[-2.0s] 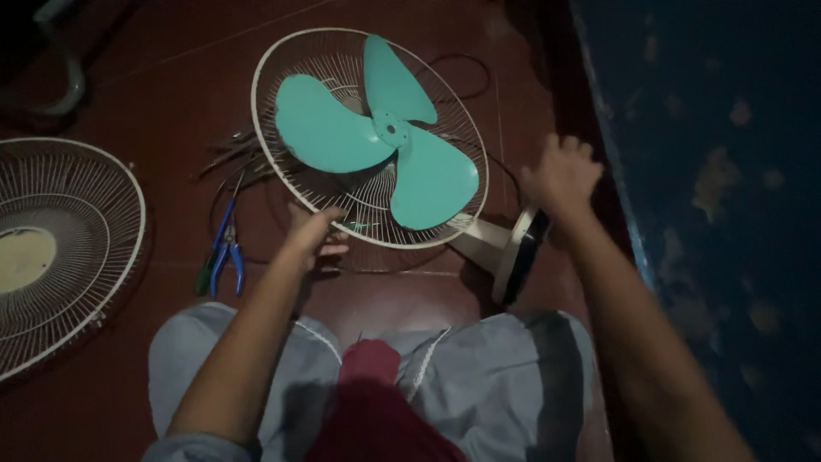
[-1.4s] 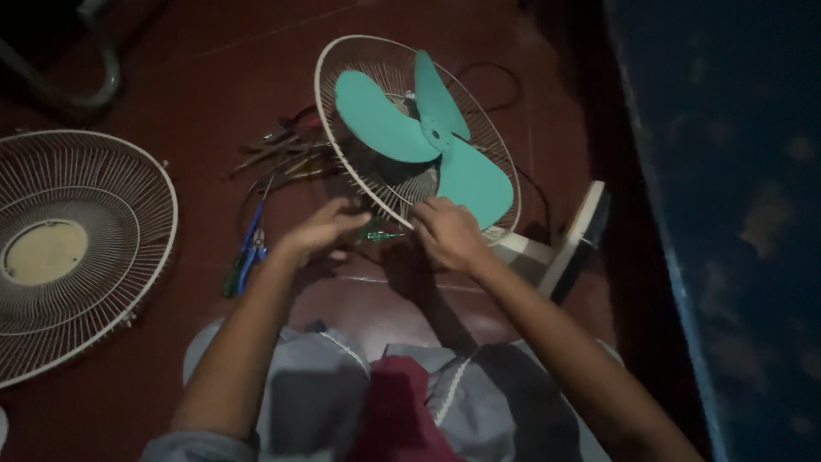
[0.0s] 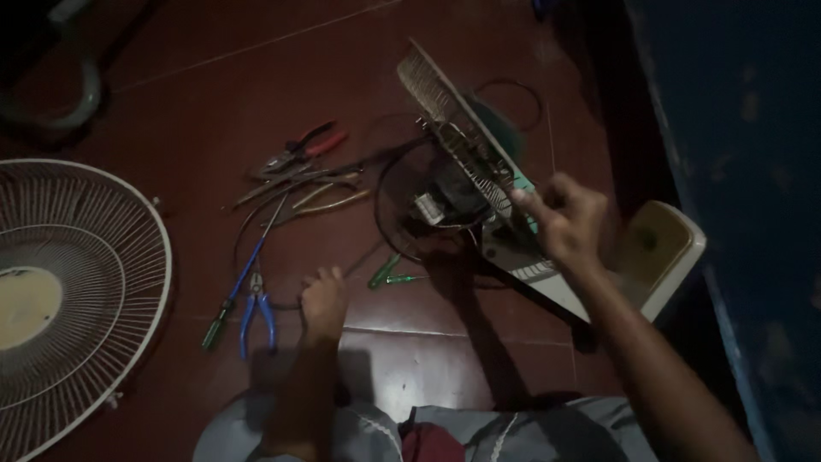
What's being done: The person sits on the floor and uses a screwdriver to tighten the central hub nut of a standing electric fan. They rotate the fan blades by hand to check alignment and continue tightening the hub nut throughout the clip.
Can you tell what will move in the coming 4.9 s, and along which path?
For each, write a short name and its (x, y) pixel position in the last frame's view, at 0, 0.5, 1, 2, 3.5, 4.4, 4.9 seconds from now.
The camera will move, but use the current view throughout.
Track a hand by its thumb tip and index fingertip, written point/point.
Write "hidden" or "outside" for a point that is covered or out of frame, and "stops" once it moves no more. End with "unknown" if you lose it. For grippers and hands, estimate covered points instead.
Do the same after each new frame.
electric fan with teal blades: (485, 173) (479, 185) (480, 179) (483, 188) (485, 195) stops
small green screwdriver: (404, 278) (404, 278) (363, 282) (276, 290) (179, 195) (326, 206) (263, 209)
green-handled screwdriver: (386, 268) (386, 268) hidden hidden (201, 235) hidden hidden
blue-handled pliers: (257, 312) (257, 312) (257, 312) (243, 327) (210, 216) (302, 229) (253, 243)
long blue-shaft screwdriver: (242, 277) (242, 277) (242, 277) (255, 258) (276, 227) (310, 245) (263, 265)
red-handled pliers: (300, 149) (300, 149) (300, 149) (300, 149) (300, 149) (313, 145) (243, 166)
yellow-handled pliers: (321, 199) (321, 199) (321, 199) (321, 199) (321, 199) (337, 195) (276, 195)
metal wrench: (263, 193) (263, 193) (263, 193) (263, 193) (263, 193) (247, 200) (196, 255)
black power cord: (289, 305) (289, 305) (289, 305) (289, 305) (345, 236) (411, 242) (350, 233)
left hand: (333, 285)/(328, 280) (345, 271)/(335, 262) (394, 277)/(386, 260) (284, 321)/(251, 306) (208, 233)/(204, 207) (328, 233)/(323, 167) (278, 231)/(254, 186)
right hand: (516, 194)/(534, 212) (481, 238)/(501, 248) (481, 240)/(501, 249) (468, 243)/(486, 218) (379, 254)/(385, 259) (442, 268)/(438, 277) (381, 275)/(376, 280)

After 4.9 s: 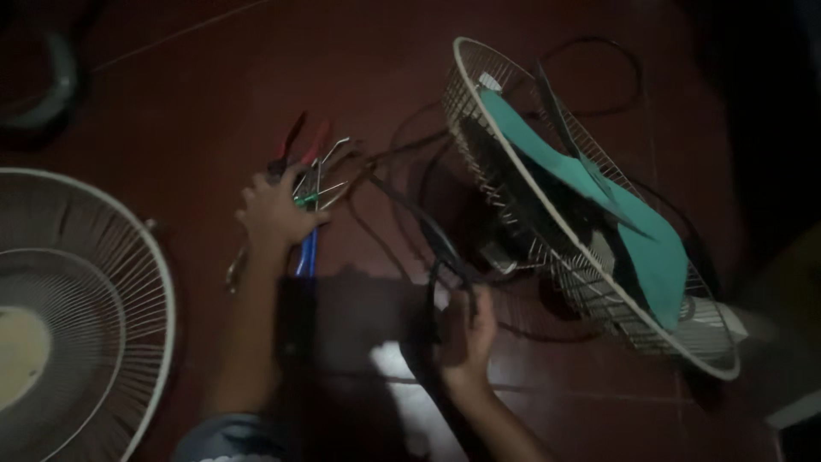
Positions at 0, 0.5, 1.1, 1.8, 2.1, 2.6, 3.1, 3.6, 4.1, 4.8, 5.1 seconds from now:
electric fan with teal blades: (584, 205) (584, 205) (584, 205) (591, 205) (547, 223) (535, 248) (537, 251) (540, 251) (552, 250) (583, 261) (583, 261)
small green screwdriver: (314, 196) (259, 224) (278, 278) stops
blue-handled pliers: (305, 244) (269, 263) (242, 299) (242, 299) (242, 299) (242, 299) (242, 299) (242, 299) (242, 299) (242, 299) (242, 266)
long blue-shaft screwdriver: (312, 257) (279, 289) (280, 307) (282, 342) stops
red-handled pliers: (295, 151) (231, 181) (220, 213) stops
yellow-handled pliers: (333, 186) (284, 204) (284, 218) (285, 236) stops
metal wrench: (240, 261) (220, 292) (194, 332) stops
black power cord: (452, 269) (320, 250) (330, 269) stops
left hand: (330, 220)/(301, 165) (286, 242)/(241, 197) (367, 152)/(309, 118) (458, 269)/(403, 192) (383, 294)/(353, 250) (375, 282)/(365, 258) (339, 256)/(337, 249) (339, 253)/(341, 252) (323, 240)/(332, 250) (244, 284)/(244, 276) (265, 278)/(260, 270)
right hand: (460, 291)/(452, 296) (322, 268)/(334, 251) (488, 336)/(499, 308) (588, 368)/(593, 353) (569, 369)/(574, 351) (594, 311)/(617, 272) (578, 270)/(596, 209) (587, 265)/(584, 204) (566, 257)/(583, 197) (353, 310)/(344, 274) (307, 348)/(301, 319)

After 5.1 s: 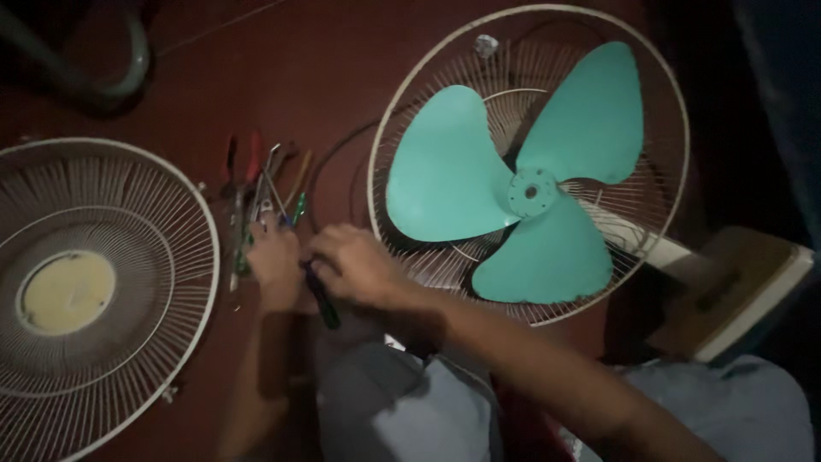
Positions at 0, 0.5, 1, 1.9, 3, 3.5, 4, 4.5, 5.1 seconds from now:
electric fan with teal blades: (531, 193) (531, 193) (531, 193) (531, 193) (534, 209) (539, 211) (527, 211) (531, 208) (539, 204)
small green screwdriver: (299, 205) (281, 228) (381, 229) (648, 230) (633, 208) (618, 212) (614, 231) (619, 230) (635, 216)
blue-handled pliers: (267, 221) (246, 254) (299, 253) stops
left hand: (286, 240)/(281, 235) (265, 237)/(237, 234) (282, 215)/(266, 222) (496, 232)/(487, 214) (447, 189)/(411, 153) (427, 172)/(403, 152) (382, 210)/(349, 220) (504, 221)/(504, 216) (517, 206)/(524, 209)
right hand: (317, 268)/(312, 248) (358, 275)/(352, 266) (479, 316)/(472, 303) (627, 220)/(621, 211) (642, 212)/(637, 211) (632, 219)/(627, 218) (618, 230)/(615, 227) (629, 232)/(628, 231) (643, 224)/(638, 220)

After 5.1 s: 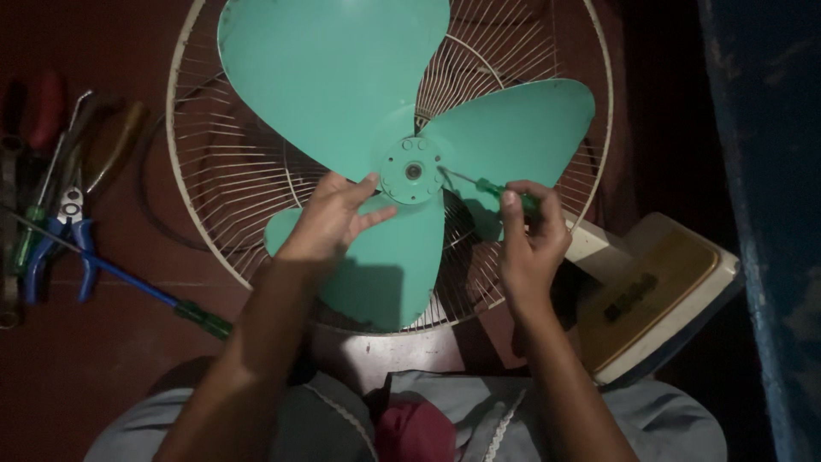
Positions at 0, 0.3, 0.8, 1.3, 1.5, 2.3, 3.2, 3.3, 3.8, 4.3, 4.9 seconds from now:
small green screwdriver: (488, 186) (483, 183) (478, 181) (477, 174) (471, 175) (469, 172) (463, 168) (460, 169) (457, 172) (459, 173) (472, 156)
right hand: (509, 194)/(507, 190) (499, 195)/(506, 186) (488, 192)/(500, 182) (476, 195)/(493, 175) (469, 192)/(486, 177) (471, 185)/(482, 173) (472, 189)/(493, 184) (482, 183)/(489, 170) (488, 186)/(499, 184) (463, 182)/(487, 186) (486, 157)/(499, 169)

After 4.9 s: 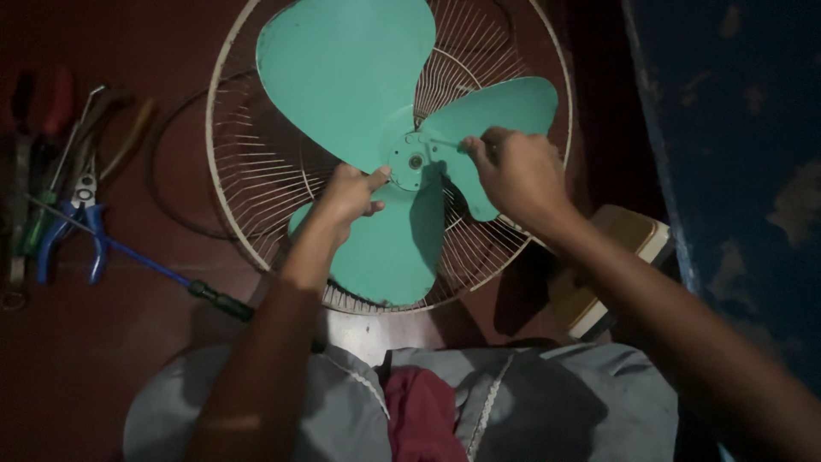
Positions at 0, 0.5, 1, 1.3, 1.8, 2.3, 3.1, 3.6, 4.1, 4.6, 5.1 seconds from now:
small green screwdriver: (462, 148) (463, 154) (458, 160) (459, 160) (470, 156) (470, 156) (457, 153) (476, 162) (473, 156) (468, 156) (452, 161)
right hand: (474, 147)/(484, 159) (472, 164)/(478, 155) (463, 171)/(470, 159) (462, 168)/(482, 165) (475, 170)/(476, 166) (479, 151)/(475, 151) (472, 165)/(470, 149) (485, 176)/(486, 155) (477, 166)/(482, 151) (478, 169)/(482, 150) (485, 171)/(471, 160)

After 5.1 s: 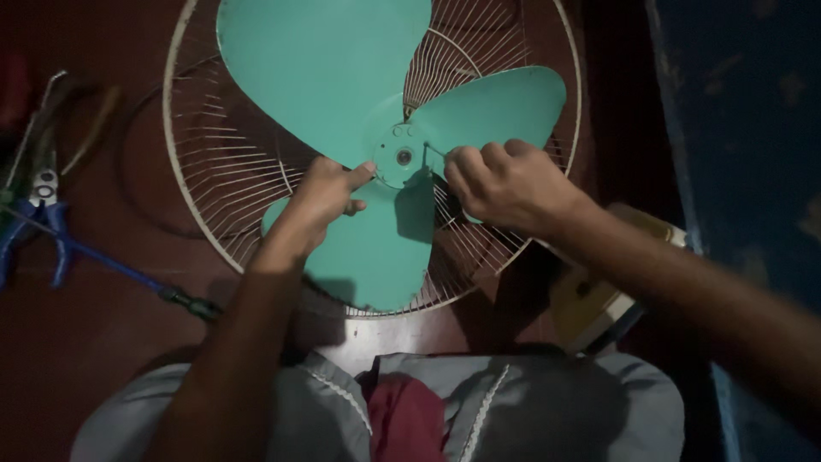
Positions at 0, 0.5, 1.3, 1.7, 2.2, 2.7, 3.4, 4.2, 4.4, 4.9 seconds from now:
right hand: (480, 167)/(465, 154) (469, 169)/(475, 161) (471, 163)/(465, 151) (453, 152)/(470, 144) (452, 151)/(471, 142) (450, 149)/(470, 147) (440, 140)/(469, 155) (455, 153)/(478, 156) (452, 155)/(479, 152) (455, 161)/(478, 142)

